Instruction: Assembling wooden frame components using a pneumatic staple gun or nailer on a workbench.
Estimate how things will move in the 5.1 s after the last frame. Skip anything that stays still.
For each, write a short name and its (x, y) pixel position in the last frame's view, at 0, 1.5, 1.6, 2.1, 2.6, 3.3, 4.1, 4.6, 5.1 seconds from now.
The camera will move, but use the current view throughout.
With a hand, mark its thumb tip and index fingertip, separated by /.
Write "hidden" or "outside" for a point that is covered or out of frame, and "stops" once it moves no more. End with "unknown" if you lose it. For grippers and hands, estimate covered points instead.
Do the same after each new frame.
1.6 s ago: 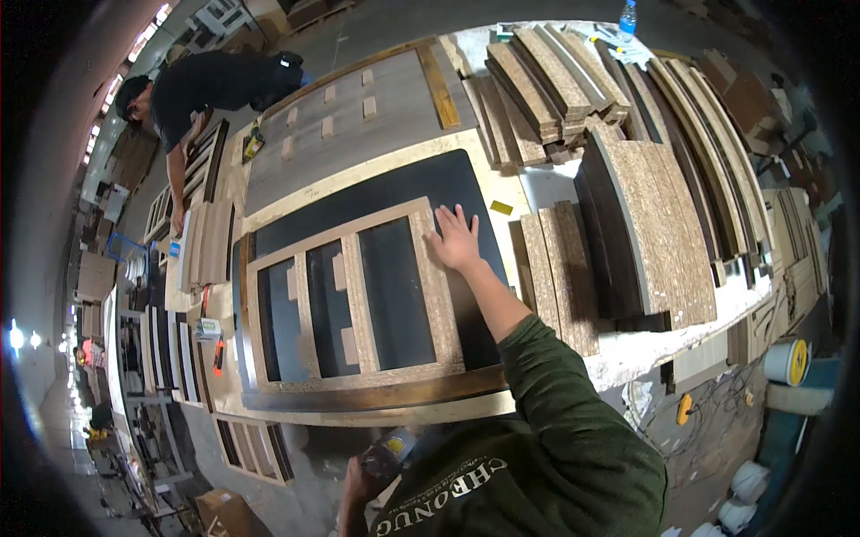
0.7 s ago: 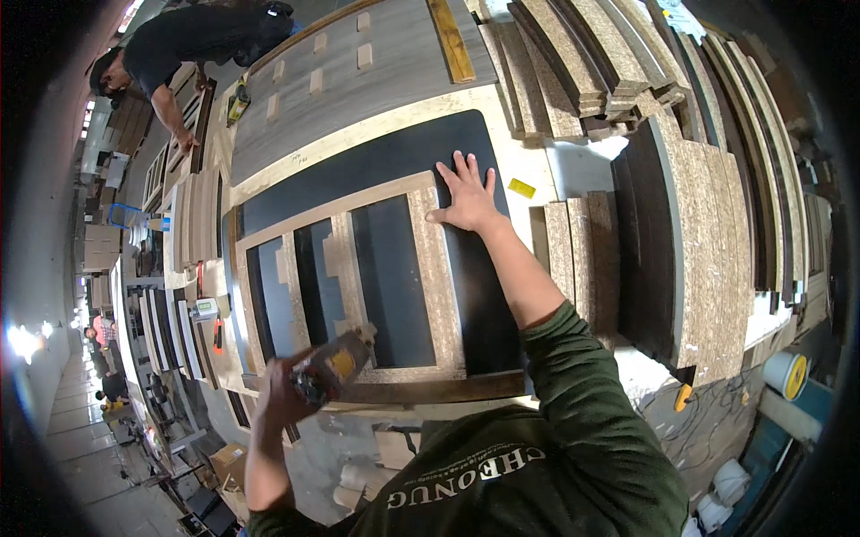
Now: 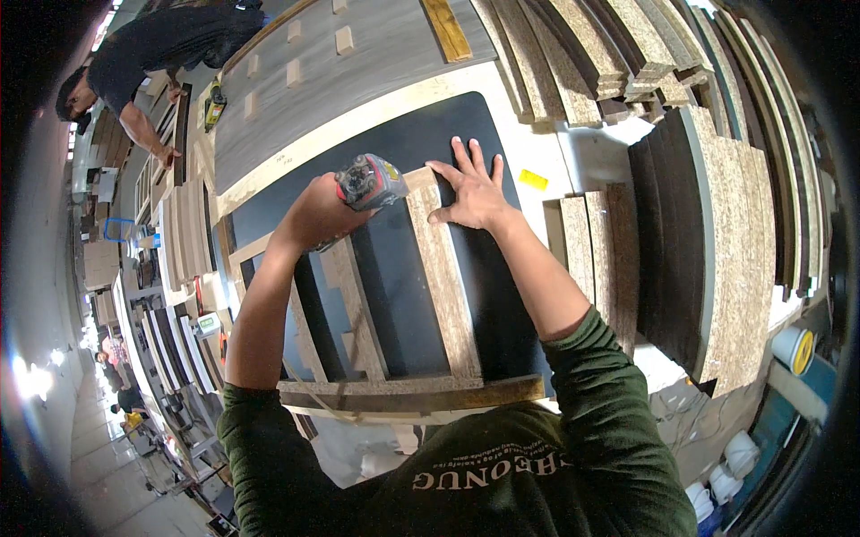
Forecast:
gray pneumatic staple gun: (368, 185) (356, 203) (328, 262) (359, 461) (366, 478) (296, 445) (237, 349) (233, 356) (233, 356)
wooden frame with two crossbars: (352, 293) (352, 293) (352, 293) (352, 293) (352, 293) (335, 287) (384, 232) (371, 259) (352, 278)
left hand: (371, 208)/(365, 197) (357, 233)/(348, 216) (328, 289)/(315, 271) (377, 466)/(370, 463) (378, 484)/(378, 481) (309, 456)/(304, 451) (249, 350)/(237, 335) (255, 352)/(241, 342) (277, 324)/(253, 315)
right hand: (435, 224)/(434, 163) (434, 219)/(431, 158) (429, 211)/(423, 156) (457, 201)/(470, 151) (495, 227)/(524, 194) (444, 295)/(460, 275) (520, 279)/(562, 262) (514, 279)/(555, 260) (477, 260)/(514, 238)

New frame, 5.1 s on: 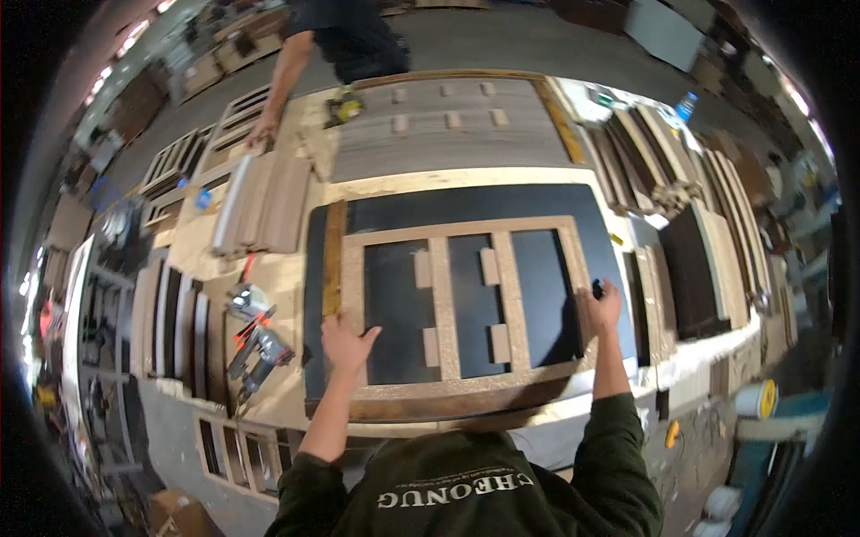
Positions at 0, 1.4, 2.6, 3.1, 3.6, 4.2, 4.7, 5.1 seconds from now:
wooden frame with two crossbars: (465, 306) (460, 195) (463, 267) (466, 297) (467, 278) (476, 299) (472, 306) (470, 311)
left hand: (374, 330)/(343, 313) (356, 231)/(317, 216) (351, 268)/(362, 258) (369, 326)/(344, 315) (387, 327)/(366, 319) (388, 344)/(369, 337) (370, 349)/(344, 333) (369, 355)/(344, 339)
right hand: (586, 296)/(606, 285) (630, 191)/(643, 191) (630, 289)/(631, 278) (597, 307)/(601, 291) (588, 295)/(593, 293) (594, 300)/(604, 287) (583, 319)/(603, 297) (583, 325)/(602, 305)

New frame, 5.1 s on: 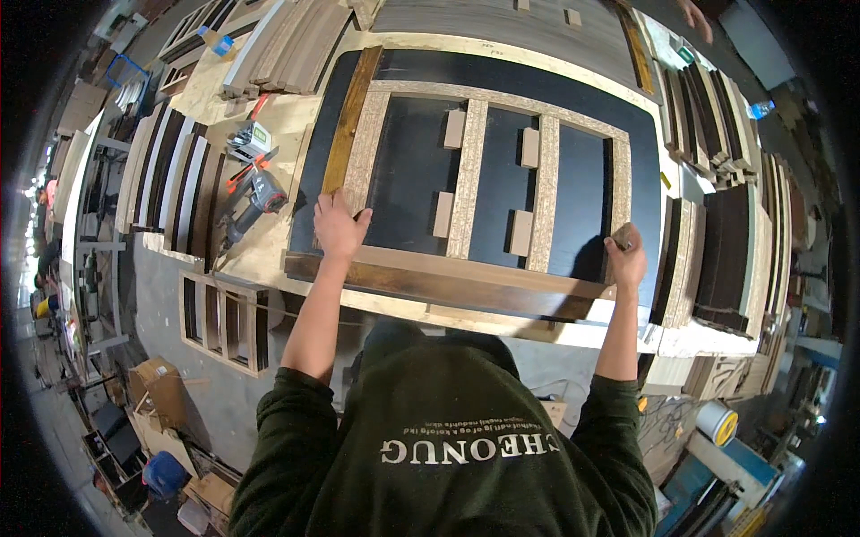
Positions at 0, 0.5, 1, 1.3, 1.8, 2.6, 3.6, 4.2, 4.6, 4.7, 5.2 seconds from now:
gray pneumatic staple gun: (255, 200) (255, 200) (255, 200) (269, 198) (267, 233) (307, 249) (318, 247) (308, 254) (326, 293) (352, 287) (396, 266)
left hand: (366, 212)/(341, 190) (382, 199)/(356, 163) (321, 213)/(304, 185) (272, 219)/(257, 183) (265, 254)/(265, 225) (299, 263)/(300, 234) (308, 268)/(309, 240) (301, 274)/(297, 252) (334, 316)/(325, 289) (354, 309)/(341, 280) (397, 287)/(388, 261)
right hand: (607, 240)/(631, 228) (420, 253)/(427, 223) (384, 269)/(385, 226) (382, 267)/(379, 219) (382, 266)/(367, 215) (372, 268)/(364, 219) (371, 268)/(364, 218) (373, 268)/(365, 218) (447, 285)/(449, 228) (468, 283)/(468, 228) (475, 280)/(467, 231)

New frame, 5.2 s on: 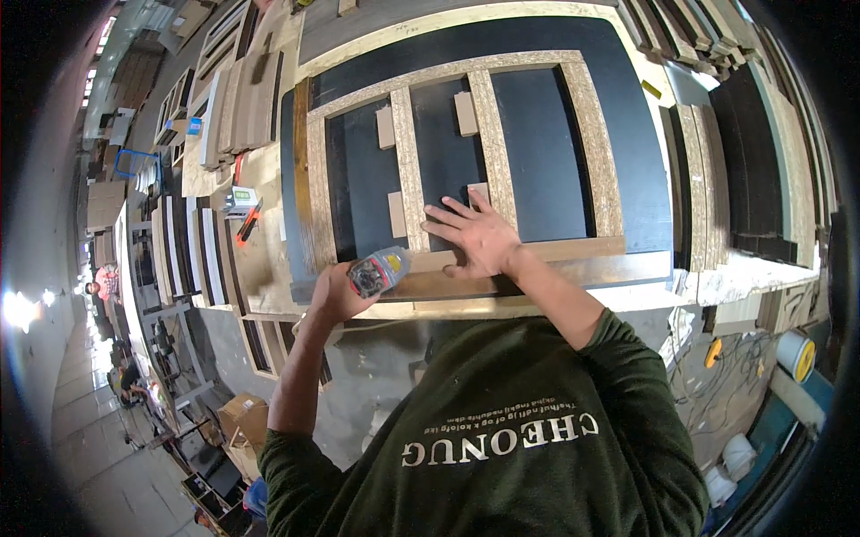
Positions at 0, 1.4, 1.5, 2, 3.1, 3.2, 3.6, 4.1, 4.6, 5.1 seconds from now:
gray pneumatic staple gun: (378, 273) (385, 274) (395, 273) (391, 273) (399, 350) (403, 352) (420, 345) (460, 269) (461, 266) (464, 263)
left hand: (376, 294)/(365, 271) (383, 291)/(376, 268) (390, 289)/(382, 263) (391, 289)/(381, 266) (407, 362)/(404, 348) (412, 364)/(408, 349) (428, 368)/(414, 345) (455, 287)/(448, 261) (453, 287)/(449, 256) (456, 286)/(452, 253)

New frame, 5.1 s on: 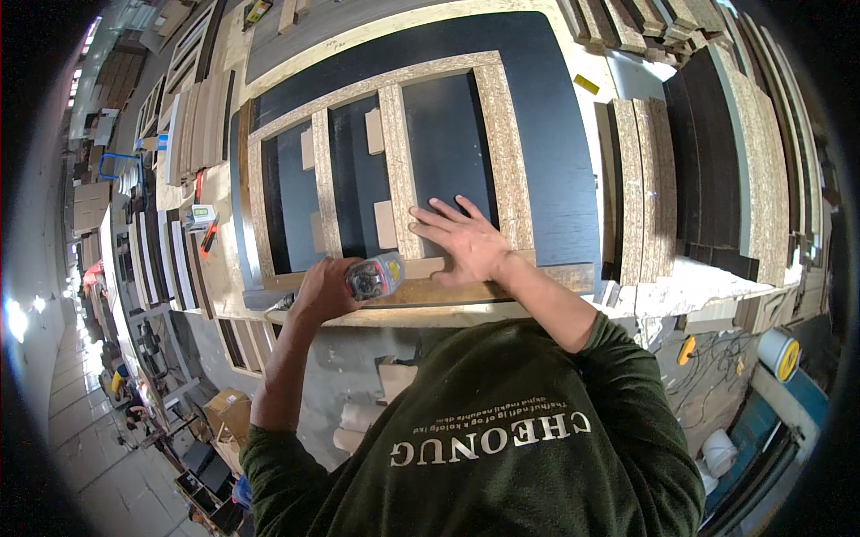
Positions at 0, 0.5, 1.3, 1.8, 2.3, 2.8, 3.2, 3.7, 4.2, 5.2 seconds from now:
gray pneumatic staple gun: (374, 278) (376, 274) (385, 275) (451, 257) (466, 261) (470, 258) (480, 262) (378, 344) (345, 381) (211, 315)
left hand: (366, 299)/(362, 269) (369, 297)/(367, 268) (384, 298)/(370, 275) (439, 272)/(439, 256) (462, 282)/(459, 251) (463, 285)/(460, 245) (473, 282)/(469, 258) (381, 357)/(373, 347) (348, 393)/(345, 383) (218, 324)/(212, 321)

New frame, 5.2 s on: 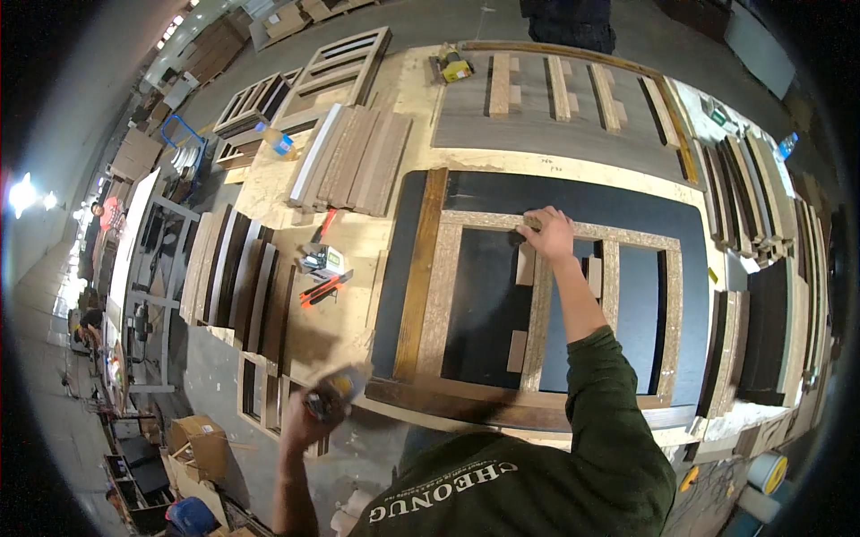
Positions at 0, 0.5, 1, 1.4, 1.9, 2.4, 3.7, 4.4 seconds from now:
gray pneumatic staple gun: (335, 393) (407, 219) (415, 218) (421, 217) (428, 215) (366, 349) (426, 454) (471, 458)
left hand: (345, 408)/(334, 400) (413, 237)/(410, 217) (417, 231)/(414, 220) (419, 231)/(413, 225) (426, 230)/(423, 221) (376, 365)/(367, 354) (430, 479)/(420, 465) (482, 475)/(470, 470)
right hand: (520, 230)/(529, 217) (521, 230)/(529, 220) (521, 231)/(530, 220) (520, 231)/(529, 221) (521, 232)/(529, 222) (526, 223)/(534, 211) (485, 352)/(493, 325) (590, 326)/(595, 300)

